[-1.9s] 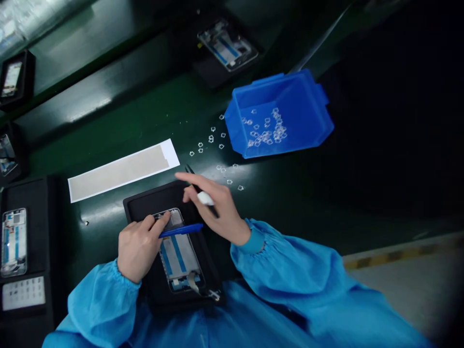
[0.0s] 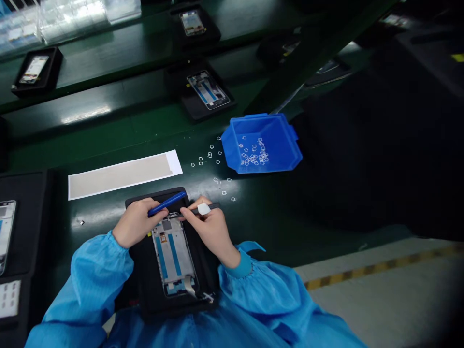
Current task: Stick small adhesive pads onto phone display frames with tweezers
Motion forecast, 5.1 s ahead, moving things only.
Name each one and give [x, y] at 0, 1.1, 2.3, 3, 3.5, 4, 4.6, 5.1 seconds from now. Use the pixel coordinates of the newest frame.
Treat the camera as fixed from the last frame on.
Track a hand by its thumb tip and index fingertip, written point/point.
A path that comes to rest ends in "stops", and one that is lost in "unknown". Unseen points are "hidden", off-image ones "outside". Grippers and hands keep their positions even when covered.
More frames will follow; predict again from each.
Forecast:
blue pen-shaped tool: [166, 203] [176, 209] [61, 123] outside [11, 234] [112, 246] [180, 192] [145, 180]
black tweezers with white wrap: [200, 210] [200, 213] [210, 212] [196, 220] [223, 209] [231, 175] [190, 163] [223, 185]
black tray with phone frame: [173, 253] [173, 253] [100, 133] [69, 124] stops
black tray with phone frame: [16, 227] [16, 227] [16, 227] outside [61, 246] [172, 254] stops
left hand: [166, 210]/[165, 215] [165, 212]/[165, 213] [71, 137]/[76, 136] outside [27, 245]/[30, 229] [120, 241]/[131, 232] [168, 190]/[172, 179] [142, 179]/[151, 173]
right hand: [182, 208]/[189, 216] [182, 211]/[187, 219] [198, 203]/[186, 194] [184, 213]/[173, 203] [213, 197]/[204, 183] [215, 170]/[210, 169] [176, 162]/[186, 165] [205, 176]/[211, 185]

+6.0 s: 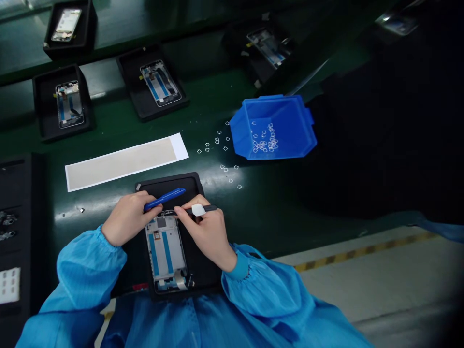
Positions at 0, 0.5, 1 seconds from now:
blue pen-shaped tool: [164, 199] [167, 202] [174, 208]

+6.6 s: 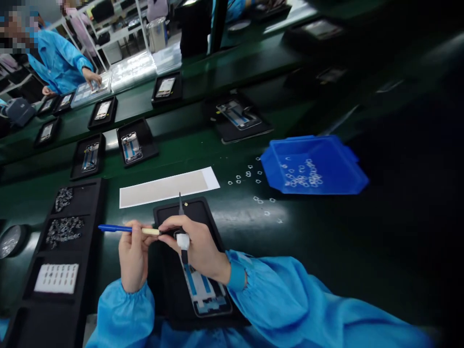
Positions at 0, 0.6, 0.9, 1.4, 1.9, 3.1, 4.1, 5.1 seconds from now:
blue pen-shaped tool: [128, 229] [138, 240] [150, 261] [146, 243] [165, 231] [177, 228] [196, 252] [210, 191]
black tweezers with white wrap: [182, 232] [207, 231] [209, 233] [216, 232] [361, 178] [212, 229] [220, 226] [224, 165]
left hand: [136, 224]/[140, 226] [163, 236]/[155, 233] [175, 243]/[172, 245] [175, 236]/[168, 236] [182, 230]/[179, 228] [194, 229]/[193, 225] [178, 243]/[188, 236] [203, 193]/[205, 185]
right hand: [161, 237]/[161, 229] [184, 239]/[189, 224] [186, 235]/[192, 224] [194, 235]/[198, 225] [328, 178]/[323, 166] [212, 228]/[196, 218] [211, 222]/[201, 216] [211, 164]/[219, 167]

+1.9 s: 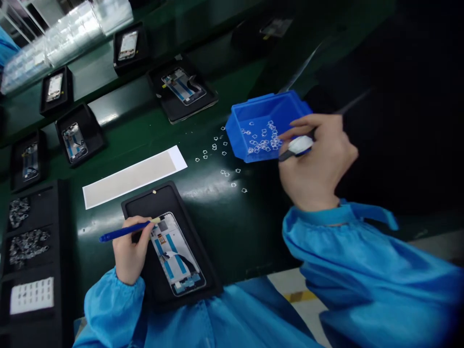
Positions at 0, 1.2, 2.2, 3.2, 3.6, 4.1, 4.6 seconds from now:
blue pen-shaped tool: [130, 229] [142, 224] [166, 241] [177, 174] [177, 173] [151, 206] [160, 208]
black tweezers with white wrap: [308, 138] [181, 214] [185, 211] [185, 144] [188, 142] [193, 206] [192, 209]
left hand: [149, 224]/[146, 222] [161, 219]/[159, 216] [148, 236]/[158, 226] [170, 178]/[172, 169] [171, 177]/[173, 168] [154, 210]/[158, 211] [161, 214]/[163, 217]
right hand: [280, 143]/[274, 131] [181, 212]/[164, 206] [177, 208]/[166, 204] [171, 145]/[181, 147] [172, 139]/[183, 144] [175, 207]/[185, 212] [173, 210]/[183, 215]

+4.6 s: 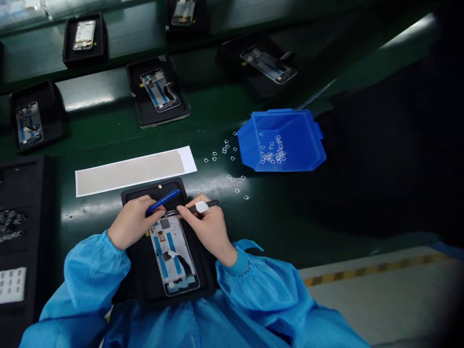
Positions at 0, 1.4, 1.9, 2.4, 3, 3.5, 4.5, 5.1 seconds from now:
blue pen-shaped tool: [162, 202] [120, 238] [14, 161] [134, 131] [69, 184] [3, 238] [110, 236] [99, 228]
black tweezers with white wrap: [199, 208] [217, 209] [234, 207] [221, 203] [258, 207] [198, 211] [128, 227] [126, 216]
black tray with phone frame: [169, 246] [167, 247] [87, 157] [35, 116] stops
black tray with phone frame: [158, 92] [158, 92] [158, 92] [134, 94] [182, 245] [177, 244] stops
left hand: [163, 209]/[163, 212] [137, 243]/[131, 227] [53, 166]/[49, 155] [124, 129]/[120, 121] [180, 341]/[177, 326] [4, 245]/[10, 237] [102, 241]/[107, 235] [106, 229]/[109, 223]
right hand: [179, 206]/[187, 213] [199, 202]/[197, 207] [220, 195]/[203, 189] [211, 197]/[195, 193] [242, 191]/[231, 172] [186, 203]/[187, 185] [124, 238]/[107, 229] [111, 229]/[107, 216]

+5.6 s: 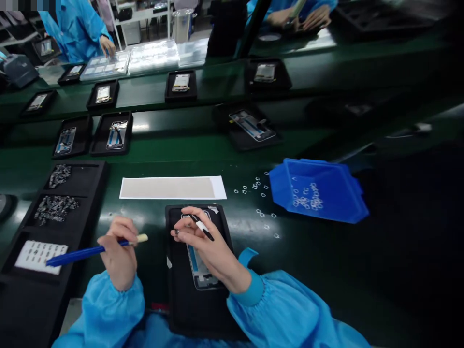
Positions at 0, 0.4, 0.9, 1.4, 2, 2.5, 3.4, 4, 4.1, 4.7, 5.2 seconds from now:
blue pen-shaped tool: [94, 251] [140, 246] [150, 239] [164, 226] [158, 222] [166, 219] [180, 212] [191, 221] [193, 225] [166, 205] [199, 246]
black tweezers with white wrap: [199, 224] [214, 237] [224, 236] [236, 234] [282, 261] [214, 288] [221, 227] [223, 227] stops
left hand: [100, 236]/[134, 243] [157, 229]/[168, 245] [174, 232]/[167, 233] [181, 225]/[171, 226] [177, 220]/[168, 218] [182, 226]/[178, 218] [195, 221]/[192, 214] [205, 223]/[205, 221] [207, 224]/[207, 224] [183, 210]/[183, 210] [186, 232]/[197, 225]
right hand: [179, 233]/[182, 214] [188, 239]/[193, 220] [197, 232]/[206, 220] [212, 229]/[219, 221] [254, 243]/[254, 236] [215, 292]/[204, 292] [217, 223]/[209, 215] [220, 222]/[211, 217] [220, 223]/[211, 217] [215, 224]/[207, 215] [216, 222]/[208, 216]

